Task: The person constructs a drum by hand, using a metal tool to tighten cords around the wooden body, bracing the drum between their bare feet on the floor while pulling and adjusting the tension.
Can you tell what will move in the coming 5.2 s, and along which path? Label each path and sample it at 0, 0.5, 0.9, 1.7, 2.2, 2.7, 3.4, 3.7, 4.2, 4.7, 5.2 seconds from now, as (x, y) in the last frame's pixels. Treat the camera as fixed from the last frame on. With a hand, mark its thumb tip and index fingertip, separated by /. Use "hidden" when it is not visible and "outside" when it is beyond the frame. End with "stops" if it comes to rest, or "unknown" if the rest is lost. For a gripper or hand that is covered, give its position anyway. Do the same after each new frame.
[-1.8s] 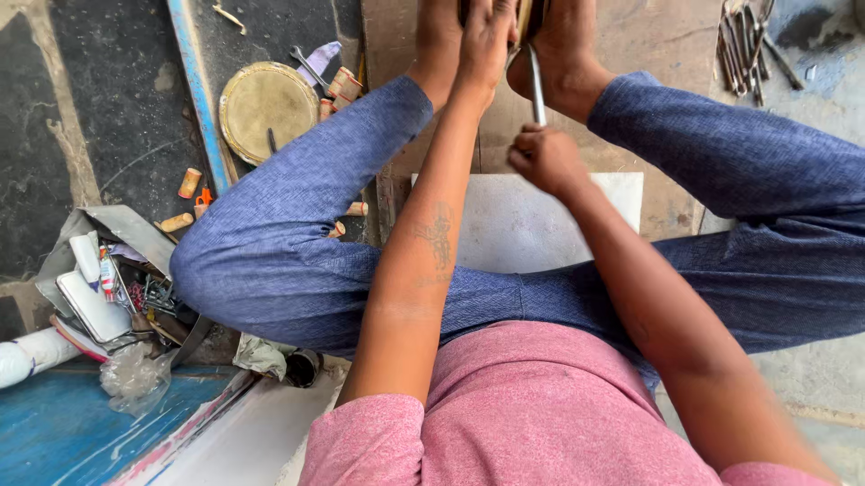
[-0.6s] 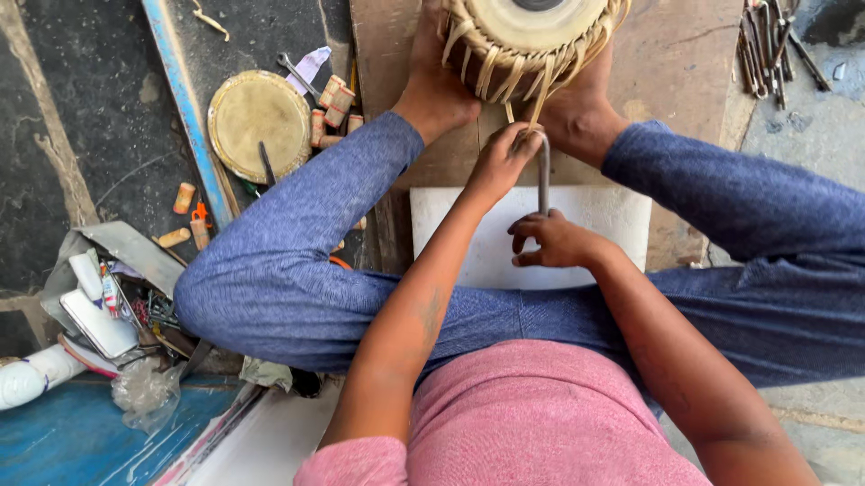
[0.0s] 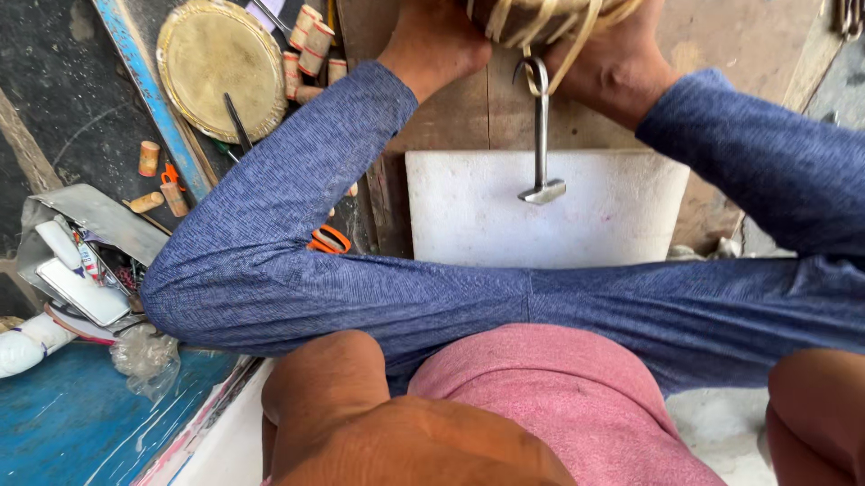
laced wooden tabla drum: (547, 14) (547, 14) (547, 14) (547, 14) (547, 14) outside outside outside outside outside outside
metal hooked hammer tool: (541, 132) (541, 132) (541, 132) (541, 132) (541, 132) (599, 70) outside outside (580, 82) (575, 65) outside
left hand: (467, 46)/(464, 46) (464, 47)/(460, 52) (476, 34)/(492, 16) (514, 40)/outside (499, 82)/(500, 9) (554, 106)/(536, 99) outside outside outside outside outside
right hand: (543, 42)/(542, 20) (547, 51)/(558, 50) (526, 44)/outside outside (580, 185)/(616, 144) (564, 123)/(593, 118) (571, 20)/(580, 19) (591, 62)/outside (529, 206)/(544, 233) (537, 188)/(552, 217) (523, 107)/(533, 103)

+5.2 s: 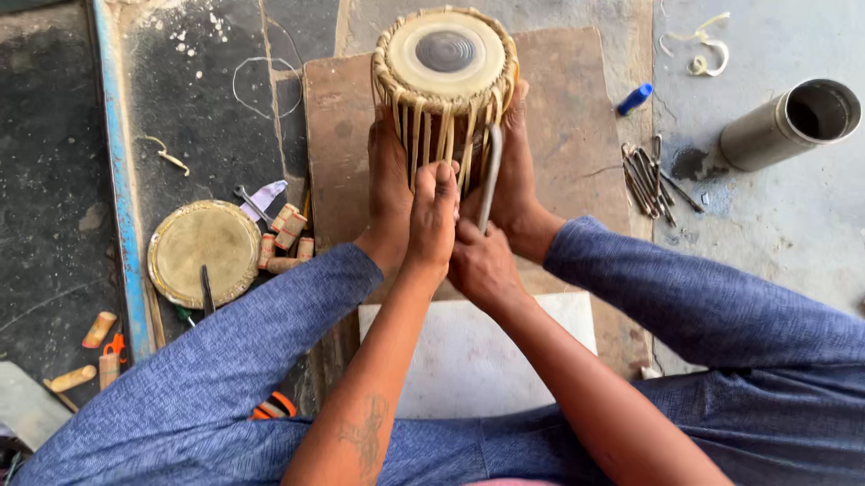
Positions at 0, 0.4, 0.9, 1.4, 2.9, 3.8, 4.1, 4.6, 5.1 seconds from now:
laced wooden tabla drum: (443, 97) (439, 97) (441, 98) (426, 84) (419, 45) (423, 49) (421, 53) (431, 66) (425, 64)
metal hooked hammer tool: (489, 186) (508, 265) (488, 198) (499, 251) (460, 205) (479, 218) (485, 225) (474, 142) (497, 241)
left hand: (439, 170)/(455, 167) (451, 175)/(454, 188) (468, 179)/(452, 197) (447, 141)/(435, 164) (413, 90)/(424, 114) (417, 95)/(429, 116) (444, 121)/(428, 126) (453, 135)/(434, 157) (443, 79)/(424, 102)
right hand: (448, 265)/(453, 262) (490, 309)/(503, 335) (447, 269)/(460, 269) (480, 306)/(497, 321) (445, 267)/(458, 266) (457, 272)/(477, 286) (458, 284)/(480, 296) (438, 221)/(442, 217) (474, 312)/(494, 315)

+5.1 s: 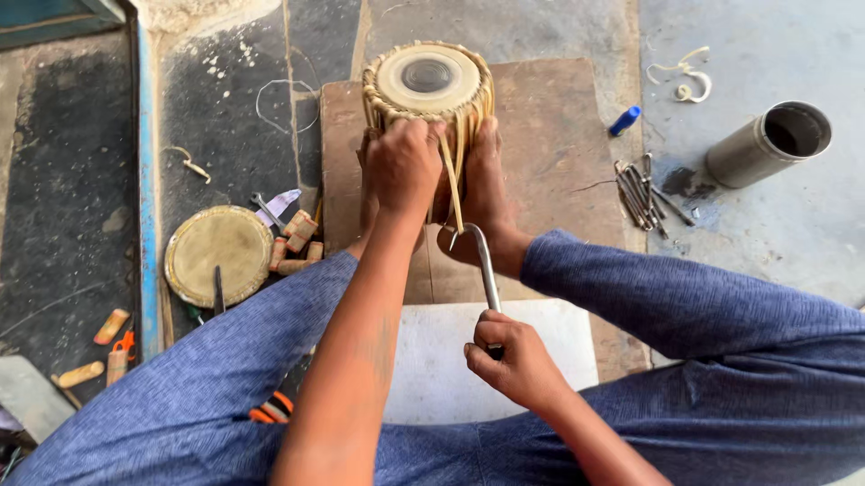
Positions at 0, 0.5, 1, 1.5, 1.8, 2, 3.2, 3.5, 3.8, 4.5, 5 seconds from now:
laced wooden tabla drum: (428, 115) (413, 104) (424, 116) (434, 121) (427, 118) (428, 111) (427, 136) (432, 144) (429, 141) (420, 108) (408, 100)
metal hooked hammer tool: (488, 277) (454, 245) (461, 251) (482, 273) (472, 292) (471, 284) (466, 270) (469, 214) (478, 250) (469, 287) (445, 259)
left hand: (446, 128)/(429, 147) (417, 138)/(426, 145) (419, 158)/(429, 168) (429, 171)/(440, 177) (422, 155)/(433, 154) (417, 151)/(427, 150) (445, 199)/(436, 220) (448, 210)/(435, 230) (451, 209)/(437, 232) (443, 151)/(460, 168) (429, 127)/(438, 151)
right hand: (469, 345)/(489, 349) (439, 314)/(458, 313) (452, 312)/(467, 310) (468, 354)/(485, 359) (460, 358)/(477, 362) (457, 346)/(478, 352) (442, 340)/(459, 340) (433, 275)/(430, 270) (455, 309)/(467, 309) (452, 358)/(474, 358) (418, 332)/(440, 327)

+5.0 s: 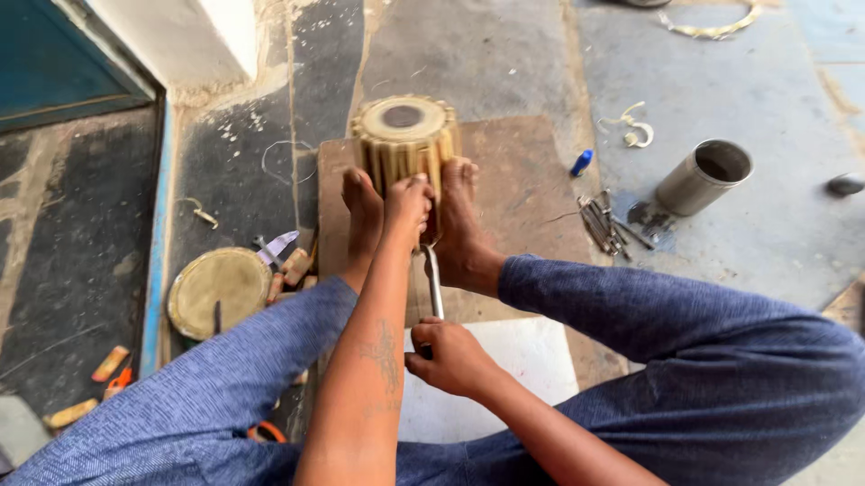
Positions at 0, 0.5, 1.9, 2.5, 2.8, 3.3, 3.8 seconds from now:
laced wooden tabla drum: (406, 151) (414, 146) (431, 153) (438, 161) (424, 165) (431, 208) (432, 209)
metal hooked hammer tool: (435, 290) (455, 252) (472, 293) (475, 303) (466, 314) (471, 360) (475, 299)
left hand: (423, 175)/(431, 195) (420, 177)/(427, 198) (431, 186)/(431, 196) (465, 257)/(463, 261) (448, 256)/(447, 280) (457, 284)/(446, 292) (446, 296)/(433, 301)
right hand: (409, 359)/(429, 355) (428, 322)/(440, 322) (456, 353)/(475, 358) (460, 346)/(473, 354) (451, 367)/(470, 378) (467, 436)/(486, 431) (437, 368)/(437, 364)

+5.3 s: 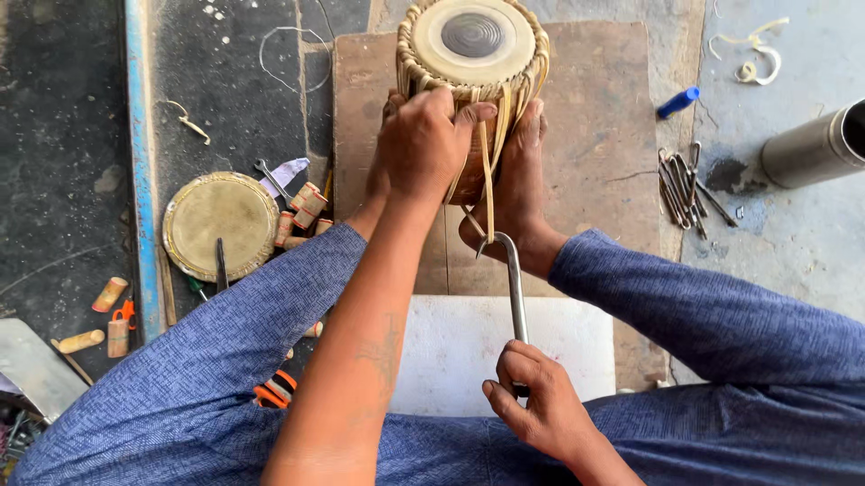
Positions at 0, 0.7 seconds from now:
metal hooked hammer tool: (518, 304) (504, 251)
left hand: (490, 108)/(448, 125) (465, 146)/(476, 162)
right hand: (489, 387)/(522, 392) (481, 329)/(503, 331)

